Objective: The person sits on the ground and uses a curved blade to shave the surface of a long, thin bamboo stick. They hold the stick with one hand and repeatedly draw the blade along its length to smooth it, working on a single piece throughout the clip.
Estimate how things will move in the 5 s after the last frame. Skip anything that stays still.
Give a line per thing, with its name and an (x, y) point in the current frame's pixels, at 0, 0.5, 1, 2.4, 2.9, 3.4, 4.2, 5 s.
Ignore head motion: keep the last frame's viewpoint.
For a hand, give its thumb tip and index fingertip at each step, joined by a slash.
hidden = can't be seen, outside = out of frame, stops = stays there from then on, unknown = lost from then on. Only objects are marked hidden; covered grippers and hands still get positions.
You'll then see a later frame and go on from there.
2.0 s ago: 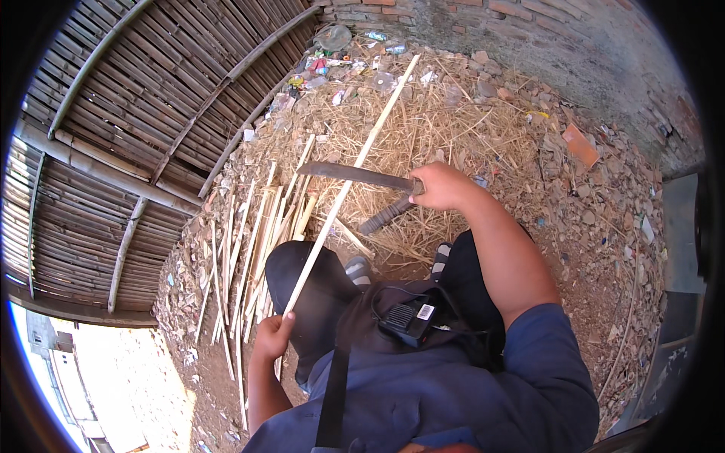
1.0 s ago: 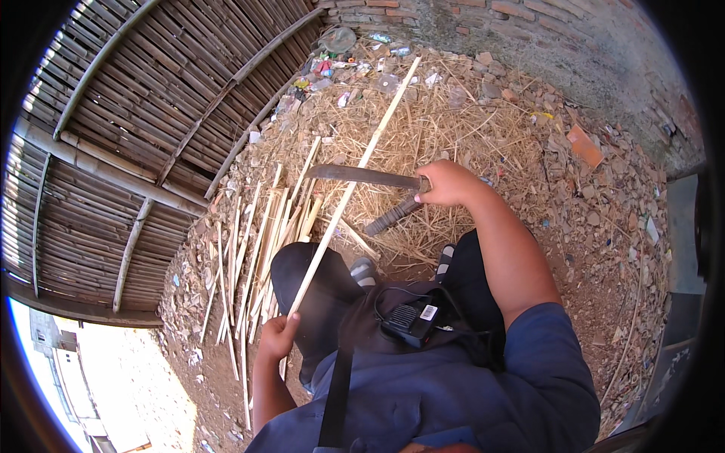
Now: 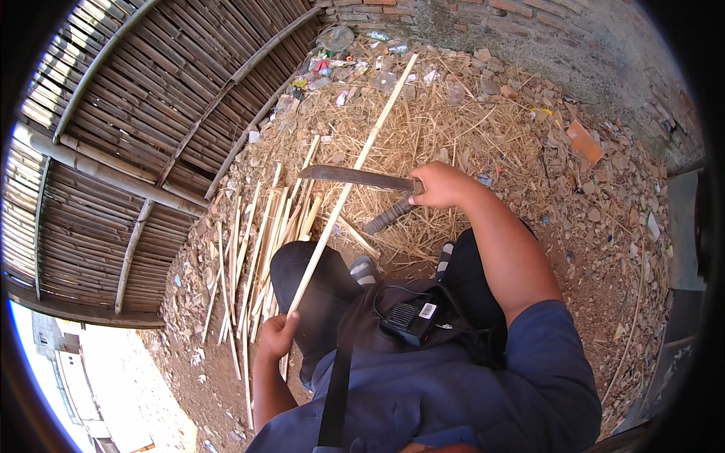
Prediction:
curved machete: (370, 179) (370, 179) (369, 178) (388, 156) (375, 175) (363, 202) (382, 173) (376, 175)
right hand: (415, 202)/(417, 191) (414, 203)/(416, 191) (413, 204)/(416, 192) (423, 191)/(429, 180) (415, 202)/(422, 188) (410, 215)/(413, 201) (419, 200)/(422, 184) (417, 203)/(420, 188)

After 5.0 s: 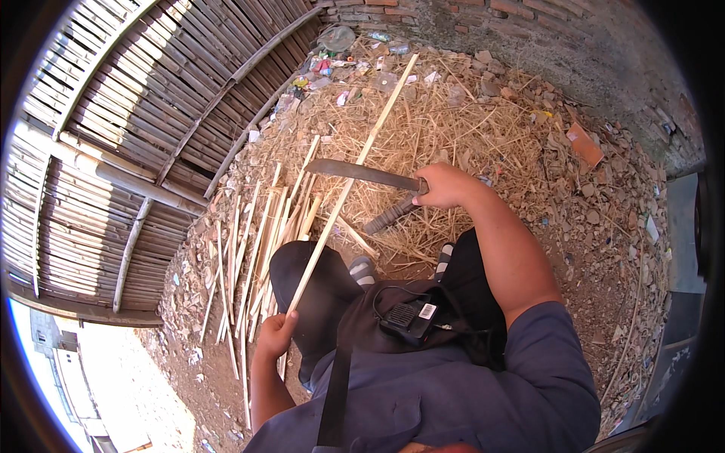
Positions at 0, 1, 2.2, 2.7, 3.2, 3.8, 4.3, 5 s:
curved machete: (376, 176) (373, 176) (395, 154) (386, 170) (383, 163) (374, 180) (367, 196) (376, 182)
right hand: (417, 204)/(420, 189) (414, 204)/(416, 191) (429, 192)/(433, 179) (425, 200)/(431, 187) (419, 196)/(426, 184) (413, 204)/(419, 191) (410, 213)/(414, 198) (414, 205)/(420, 191)

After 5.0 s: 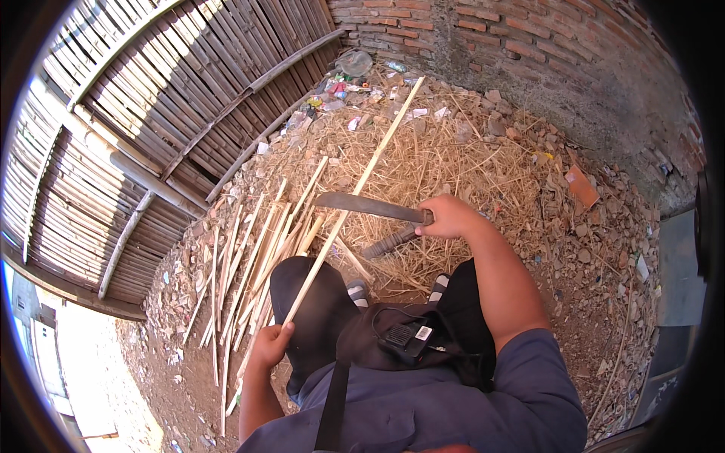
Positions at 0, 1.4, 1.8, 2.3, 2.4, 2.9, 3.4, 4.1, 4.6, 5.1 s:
curved machete: (383, 208) (381, 211) (379, 214) (386, 196) (374, 212) (372, 220) (383, 203) (369, 228) (387, 198) (398, 182)
right hand: (417, 234)/(423, 222) (415, 239)/(421, 227) (412, 244)/(415, 228) (417, 232)/(423, 216) (412, 241)/(417, 224) (412, 239)/(416, 225) (417, 232)/(423, 220) (411, 246)/(415, 233) (417, 231)/(424, 219) (424, 219)/(431, 208)

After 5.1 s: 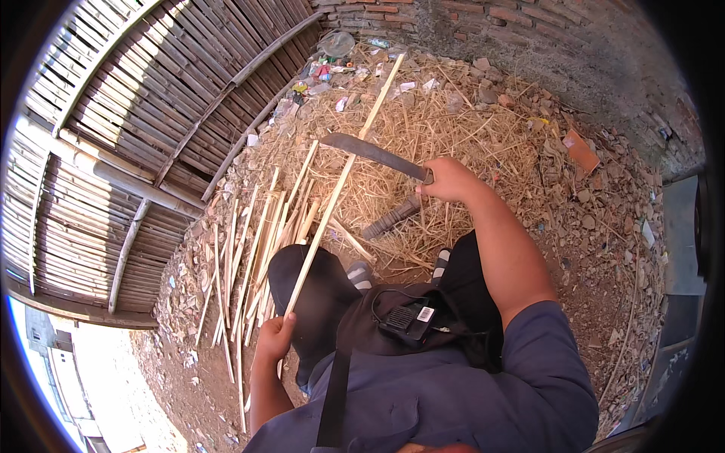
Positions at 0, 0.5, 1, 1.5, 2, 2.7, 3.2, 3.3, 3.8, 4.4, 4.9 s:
curved machete: (387, 159) (368, 192) (366, 189) (369, 183) (371, 181) (370, 187) (367, 186) (368, 186) (366, 187) stops
right hand: (418, 195)/(424, 182) (412, 213)/(414, 198) (408, 213)/(412, 197) (410, 211)/(414, 195) (410, 209)/(415, 193) (411, 213)/(415, 196) (407, 214)/(413, 199) (407, 215)/(413, 199) (405, 216)/(410, 202) stops

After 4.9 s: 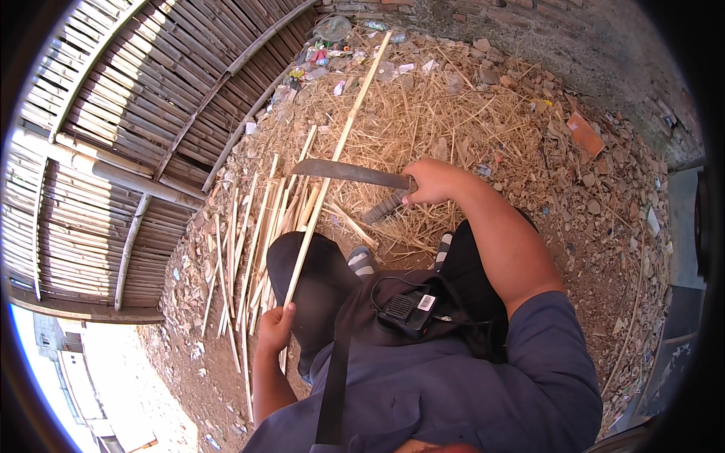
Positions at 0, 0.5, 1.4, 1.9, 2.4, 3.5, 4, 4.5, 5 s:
curved machete: (362, 174) (363, 175) (363, 174) (363, 175) (362, 175) (376, 159) (361, 190) (360, 196) (371, 172)
right hand: (408, 204)/(409, 188) (408, 204)/(410, 188) (409, 203)/(410, 188) (407, 205)/(410, 188) (406, 204)/(411, 190) (413, 188)/(418, 175) (408, 205)/(412, 189) (407, 208)/(409, 194) (411, 200)/(414, 181)

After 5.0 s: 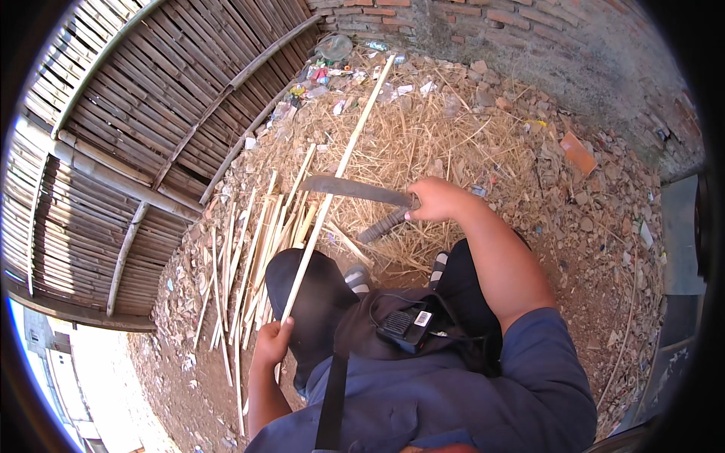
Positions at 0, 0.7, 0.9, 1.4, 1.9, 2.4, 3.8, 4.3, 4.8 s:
curved machete: (369, 193) (369, 192) (366, 198) (371, 186) (374, 185) (375, 185) (373, 184) (359, 210) (372, 189)

